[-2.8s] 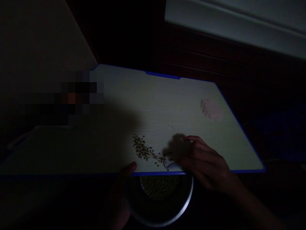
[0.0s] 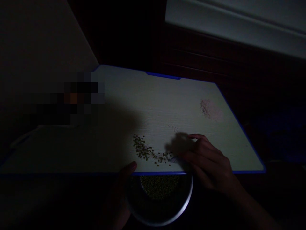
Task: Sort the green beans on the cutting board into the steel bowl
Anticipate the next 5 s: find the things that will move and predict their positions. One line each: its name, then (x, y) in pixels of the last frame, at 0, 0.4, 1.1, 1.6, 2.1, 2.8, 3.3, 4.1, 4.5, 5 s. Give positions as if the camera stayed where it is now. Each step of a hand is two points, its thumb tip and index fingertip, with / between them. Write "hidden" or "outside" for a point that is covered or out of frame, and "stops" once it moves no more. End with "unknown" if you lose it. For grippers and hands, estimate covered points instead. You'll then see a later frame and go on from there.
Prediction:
small clear plastic scoop: (174, 157) (172, 167) (176, 152) (173, 165) (167, 166) (176, 146) (175, 148) (177, 151) (176, 154) (176, 158)
right hand: (190, 163)/(179, 159) (189, 171)/(179, 169) (190, 161)/(181, 154) (189, 170)/(180, 168) (183, 172)/(173, 169) (192, 151)/(185, 148) (190, 153)/(181, 149) (192, 158)/(182, 153) (190, 160)/(181, 156) (189, 161)/(180, 158)

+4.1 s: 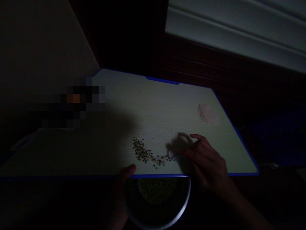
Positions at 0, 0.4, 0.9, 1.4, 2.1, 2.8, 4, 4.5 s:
small clear plastic scoop: (175, 154) (175, 157) (174, 160) (173, 165) (173, 151) (173, 165) (171, 142) (173, 147)
left hand: (134, 175)/(133, 170) (133, 174)/(133, 170) (132, 174)/(129, 168) (133, 177)/(128, 169) (132, 178)/(127, 169) (130, 181)/(125, 170) (134, 181)/(130, 169) (132, 175)/(129, 168)
right hand: (190, 160)/(180, 156) (188, 162)/(179, 159) (187, 163)/(178, 160) (188, 169)/(179, 167) (189, 156)/(180, 153) (186, 168)/(177, 166) (186, 149)/(178, 141) (186, 153)/(179, 151)

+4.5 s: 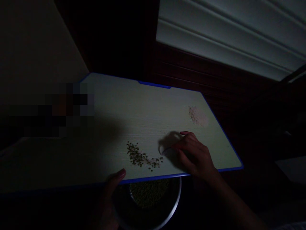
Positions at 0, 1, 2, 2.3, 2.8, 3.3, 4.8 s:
small clear plastic scoop: (166, 149) (168, 153) (167, 162) (166, 164) (165, 169) (165, 168) (166, 157)
left hand: (126, 180)/(123, 174) (129, 188)/(122, 175) (127, 188)/(122, 175) (127, 182)/(125, 173) (129, 187)/(123, 174) (126, 180)/(124, 173) (125, 181)/(123, 174)
right hand: (179, 154)/(173, 152) (181, 156)/(175, 156) (179, 163)/(172, 166) (178, 166)/(172, 169) (178, 169)/(170, 172) (178, 169)/(171, 172) (179, 159)/(171, 158)

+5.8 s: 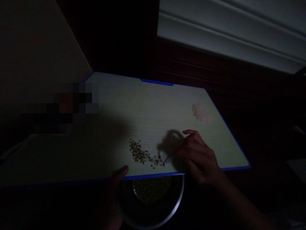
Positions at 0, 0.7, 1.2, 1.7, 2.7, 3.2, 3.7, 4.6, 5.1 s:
small clear plastic scoop: (169, 157) (166, 155) (168, 157) (166, 166) (168, 165) (166, 160) (164, 164) (169, 149) (162, 155)
left hand: (128, 182)/(126, 171) (127, 182)/(125, 170) (127, 180)/(128, 170) (128, 181)/(126, 171) (127, 180)/(125, 172) (130, 176)/(128, 170) (131, 178)/(129, 169) (131, 181)/(126, 171) (126, 175)/(126, 170)
right hand: (183, 159)/(173, 158) (181, 158)/(171, 157) (183, 160)/(173, 160) (183, 166)/(172, 167) (185, 163)/(176, 165) (182, 163)/(174, 163) (179, 169)/(170, 167) (183, 154)/(175, 152) (177, 159)/(167, 156)

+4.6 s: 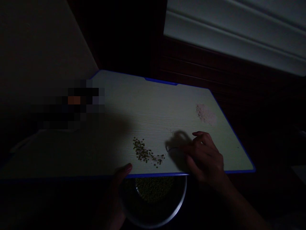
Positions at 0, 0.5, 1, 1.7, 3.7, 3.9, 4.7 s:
small clear plastic scoop: (173, 148) (166, 155) (172, 162) (168, 167) (169, 160) (169, 159) (167, 162)
left hand: (134, 179)/(130, 169) (129, 172)/(129, 167) (132, 179)/(129, 169) (132, 175)/(130, 168) (130, 170)/(129, 169) (131, 175)/(129, 168) (131, 172)/(130, 168)
right hand: (187, 155)/(180, 152) (181, 159)/(172, 156) (188, 164)/(179, 163) (185, 171)/(175, 168) (185, 164)/(176, 161) (184, 163)/(174, 160) (184, 167)/(175, 165)

